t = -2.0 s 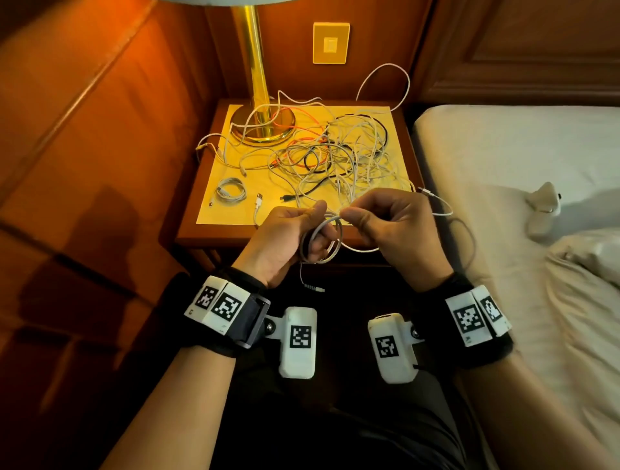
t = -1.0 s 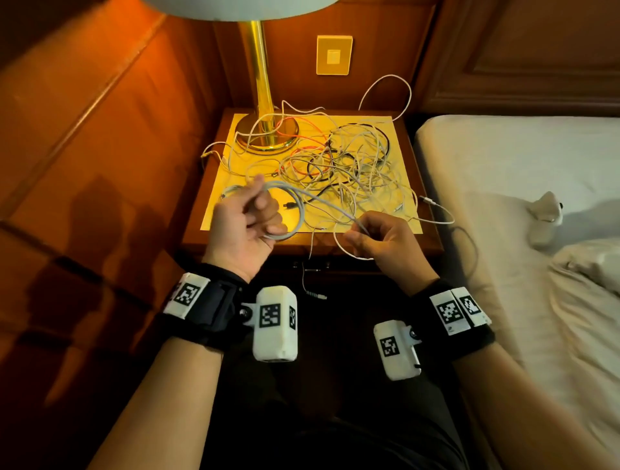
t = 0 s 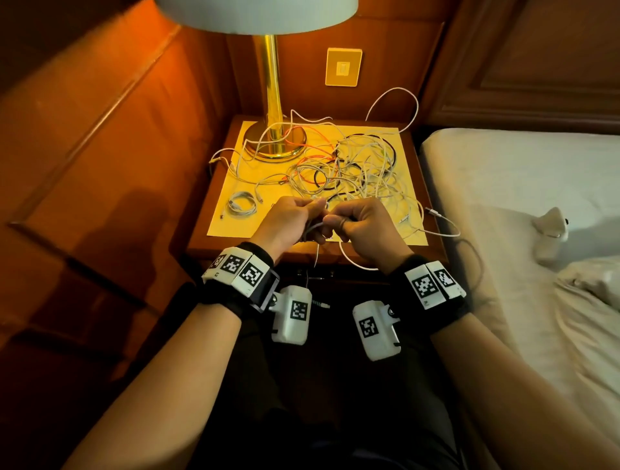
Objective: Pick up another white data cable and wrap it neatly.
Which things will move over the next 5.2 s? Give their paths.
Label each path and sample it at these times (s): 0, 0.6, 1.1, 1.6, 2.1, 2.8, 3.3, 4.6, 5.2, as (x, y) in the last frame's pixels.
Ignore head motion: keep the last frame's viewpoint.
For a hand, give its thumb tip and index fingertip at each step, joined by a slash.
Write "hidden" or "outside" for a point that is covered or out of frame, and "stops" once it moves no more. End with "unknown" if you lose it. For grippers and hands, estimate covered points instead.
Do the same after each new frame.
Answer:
white data cable: (318, 225) (327, 216) (338, 223) (327, 214) (257, 172) (292, 196) (310, 215) (229, 149) (260, 148)
left hand: (324, 197)/(330, 218) (325, 192)/(337, 215) (337, 187)/(330, 211) (319, 183)/(301, 208) (223, 145)/(222, 174) (292, 173)/(301, 200) (302, 181)/(308, 207) (188, 136)/(194, 151) (224, 147)/(249, 159)
right hand: (324, 218)/(327, 233) (344, 203)/(345, 220) (356, 191)/(346, 226) (352, 212)/(354, 233) (338, 185)/(352, 186) (297, 204)/(304, 211) (308, 186)/(324, 188) (327, 183)/(341, 184) (298, 212)/(299, 221)

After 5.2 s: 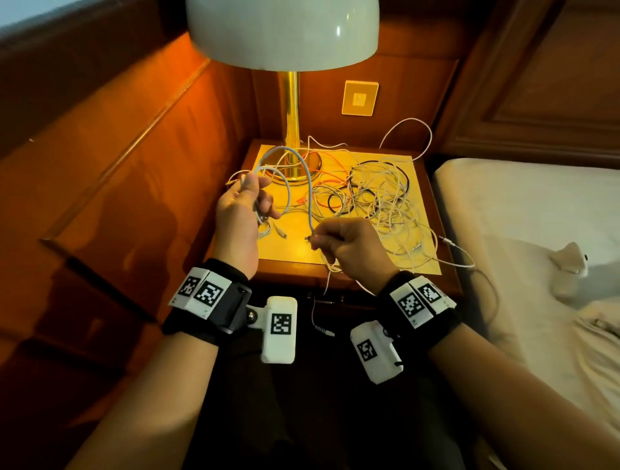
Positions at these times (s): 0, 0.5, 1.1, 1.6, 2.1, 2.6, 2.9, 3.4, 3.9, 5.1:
white data cable: (281, 176) (230, 141) (272, 57) (206, 134) (261, 82) (259, 181) (275, 230) (336, 286) (283, 245) (315, 258)
left hand: (247, 174)/(270, 186) (189, 136)/(208, 136) (199, 115)/(219, 122) (160, 137)/(175, 134) (198, 142)/(216, 143) (238, 179)/(251, 184) (259, 227)/(266, 236) (318, 267)/(322, 281) (260, 233)/(273, 239) (312, 245)/(324, 256)
right hand: (315, 238)/(316, 248) (353, 213)/(355, 223) (429, 33)/(418, 41) (398, 223)/(400, 240) (448, 71)/(432, 79) (371, 237)/(372, 252) (351, 283)/(365, 294) (319, 307)/(326, 275) (337, 297)/(335, 288) (347, 312)/(349, 328)

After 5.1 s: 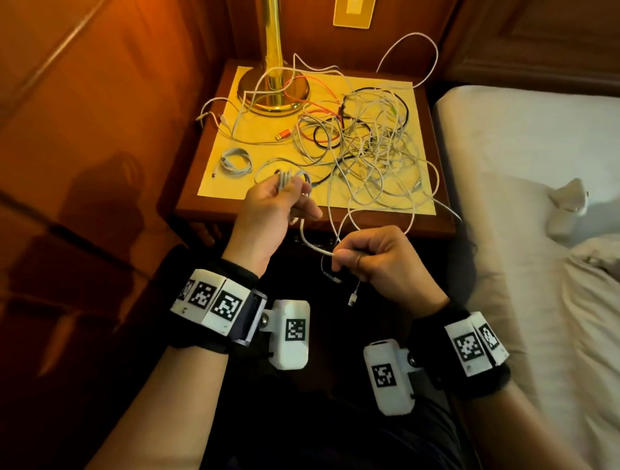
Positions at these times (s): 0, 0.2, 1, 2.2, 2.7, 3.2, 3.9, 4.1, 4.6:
white data cable: (298, 194) (312, 203) (333, 241) (323, 227) (285, 197) (298, 194) (323, 239) (324, 240) (335, 216)
left hand: (296, 178)/(309, 191) (314, 189)/(327, 207) (333, 213)/(346, 231) (327, 202)/(338, 228) (259, 172)/(274, 191) (306, 184)/(316, 197) (332, 205)/(335, 234) (336, 204)/(340, 230) (345, 208)/(336, 189)
right hand: (334, 252)/(337, 269) (347, 235)/(344, 255) (346, 214)/(361, 229) (345, 201)/(349, 213) (364, 214)/(364, 224) (310, 261)/(309, 265) (329, 245)/(324, 225) (335, 236)/(331, 230) (339, 209)/(348, 213)

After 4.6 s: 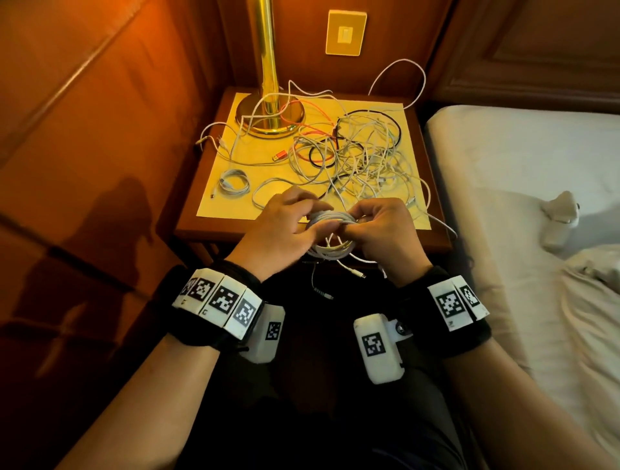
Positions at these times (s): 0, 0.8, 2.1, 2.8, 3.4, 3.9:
left hand: (339, 225)/(331, 207) (327, 214)/(322, 232) (329, 207)/(322, 224) (334, 216)/(334, 223) (338, 221)/(330, 238) (327, 206)/(315, 223)
right hand: (334, 226)/(343, 230) (324, 233)/(334, 237) (336, 230)/(334, 227) (346, 228)/(342, 221) (339, 237)/(335, 228) (321, 251)/(326, 241)

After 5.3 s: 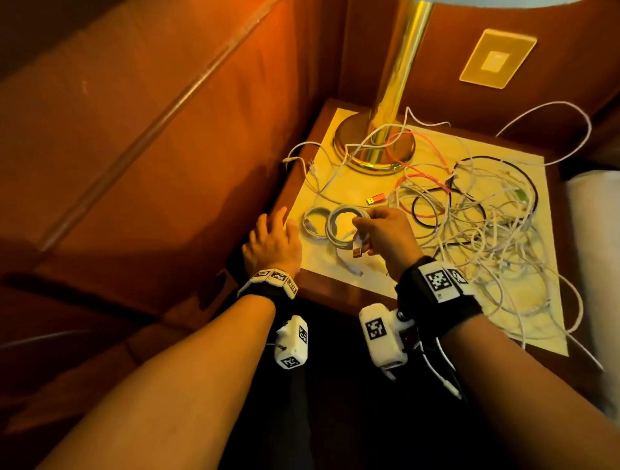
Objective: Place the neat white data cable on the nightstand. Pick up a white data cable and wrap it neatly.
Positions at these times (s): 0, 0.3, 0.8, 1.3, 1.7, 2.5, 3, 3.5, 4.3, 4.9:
white data cable: (347, 227) (349, 212) (350, 226) (347, 224) (356, 232) stops
white data cable: hidden hidden hidden hidden (505, 245) (532, 253) outside outside outside outside
left hand: (290, 220)/(280, 207) (314, 226)/(282, 207) (303, 228)/(278, 209) (302, 224)/(277, 209) (302, 226)/(280, 211) (369, 249)/(360, 227) outside (557, 120)/(540, 153) (508, 152)/(511, 183) outside
right hand: (355, 222)/(359, 227) (357, 206)/(357, 210) (370, 222)/(371, 228) (362, 212)/(371, 227) (479, 260)/(478, 271) (554, 231)/(525, 255) outside unknown

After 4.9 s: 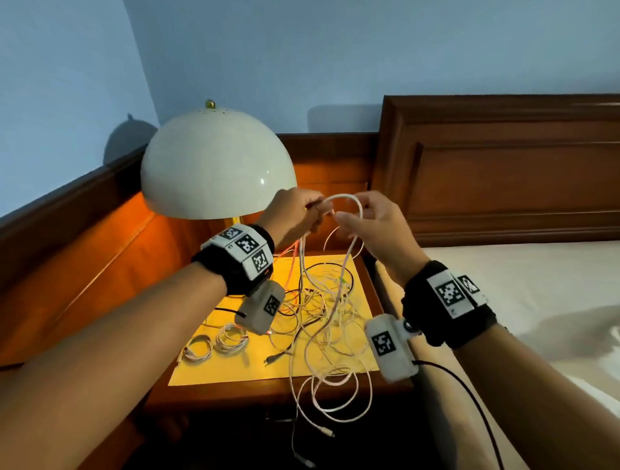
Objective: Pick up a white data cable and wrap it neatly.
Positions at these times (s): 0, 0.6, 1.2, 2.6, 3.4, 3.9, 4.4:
white data cable: (349, 242) (364, 192) (349, 241) (346, 306) (287, 326) (282, 365) (265, 371)
left hand: (332, 202)/(332, 216) (311, 253)/(309, 267) (286, 192)/(295, 209) (294, 213)/(298, 233) (218, 313)/(213, 327) (223, 358)/(240, 368) (180, 360)/(194, 372)
right hand: (336, 211)/(343, 207) (406, 158)/(391, 178) (389, 228)/(386, 228) (371, 262)/(378, 274) (338, 356)/(351, 355) (305, 421)/(309, 431) (339, 401)/(345, 403)

